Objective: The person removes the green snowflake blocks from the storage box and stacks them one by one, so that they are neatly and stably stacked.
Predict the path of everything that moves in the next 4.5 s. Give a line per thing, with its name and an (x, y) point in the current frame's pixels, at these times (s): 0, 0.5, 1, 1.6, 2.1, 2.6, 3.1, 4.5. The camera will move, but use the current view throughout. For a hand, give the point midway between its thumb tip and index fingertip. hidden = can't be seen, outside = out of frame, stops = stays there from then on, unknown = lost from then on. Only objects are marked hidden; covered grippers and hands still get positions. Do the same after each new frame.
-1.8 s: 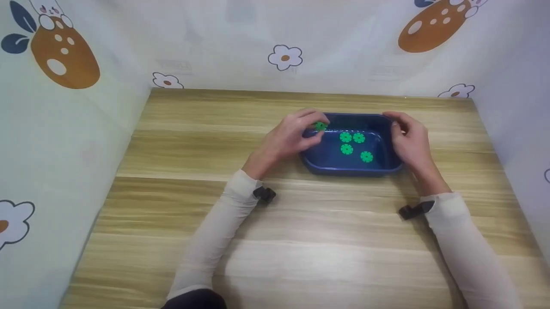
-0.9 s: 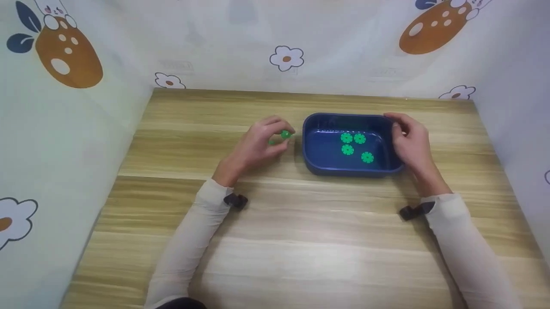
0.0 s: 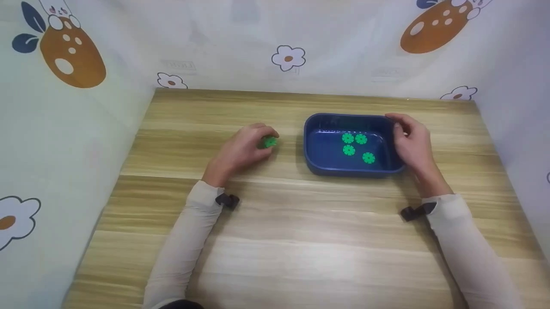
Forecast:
left hand: (271, 146) (271, 148) (271, 150) (272, 149) (273, 150) (284, 146) (311, 144) (349, 154)

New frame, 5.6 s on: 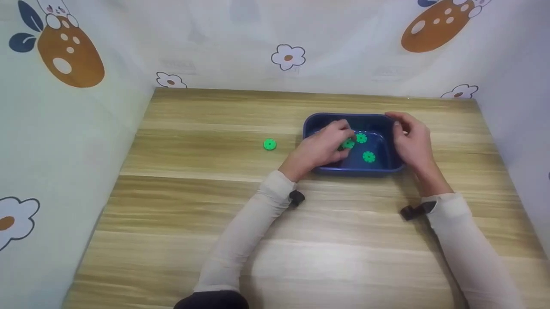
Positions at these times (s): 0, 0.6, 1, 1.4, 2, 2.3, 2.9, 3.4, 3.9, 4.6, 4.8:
green snowflake block: (348, 143) (355, 132) (343, 133) (318, 129) (284, 128) (273, 135) (270, 141) stops
left hand: (348, 148) (356, 136) (343, 136) (318, 133) (285, 132) (274, 138) (270, 147) stops

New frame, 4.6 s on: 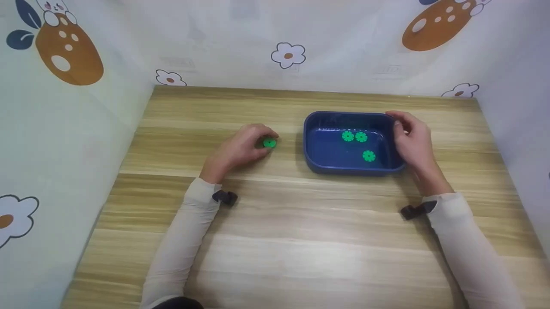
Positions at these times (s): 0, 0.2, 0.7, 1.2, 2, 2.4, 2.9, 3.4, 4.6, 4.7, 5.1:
green snowflake block: (348, 136) (348, 136) (348, 136) (348, 136) (348, 136) hidden hidden hidden (313, 124) (308, 123) (280, 128)
left hand: (271, 147) (271, 147) (271, 148) (283, 137) (339, 148) (354, 154) (350, 146) (345, 144) (315, 128) (309, 127) (282, 133)

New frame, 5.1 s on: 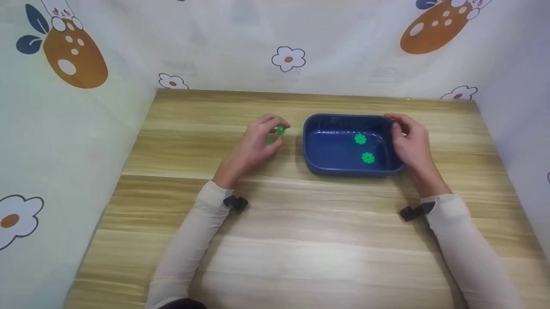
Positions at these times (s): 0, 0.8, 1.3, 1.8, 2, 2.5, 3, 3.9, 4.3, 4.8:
green snowflake block: (280, 130) (269, 140) stops
left hand: (282, 135) (269, 143) (269, 146) (270, 147) (270, 148) (271, 148) (273, 148) (322, 143) (350, 150) (369, 160)

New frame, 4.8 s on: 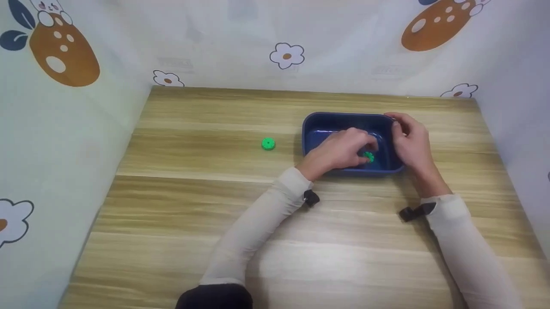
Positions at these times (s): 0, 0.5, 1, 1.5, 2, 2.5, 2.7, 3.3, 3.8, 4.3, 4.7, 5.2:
green snowflake block: (368, 157) (367, 159) (366, 166) (365, 160) (361, 155) (359, 153) (359, 153) (357, 146) (344, 136) (325, 132) (307, 130) (284, 132)
left hand: (369, 160) (367, 165) (364, 162) (367, 165) (361, 160) (358, 156) (357, 156) (356, 149) (347, 139) (329, 135) (308, 132) (285, 136)

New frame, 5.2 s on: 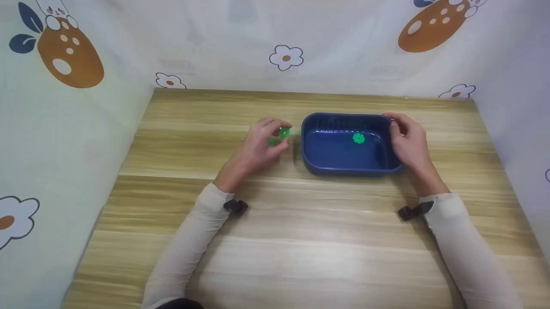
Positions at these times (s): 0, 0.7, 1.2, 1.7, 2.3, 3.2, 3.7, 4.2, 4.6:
green snowflake block: (284, 132) (268, 139) stops
left hand: (285, 136) (268, 143) (268, 147) (267, 146) (269, 147) (285, 128) (330, 138) (357, 142) (364, 144)

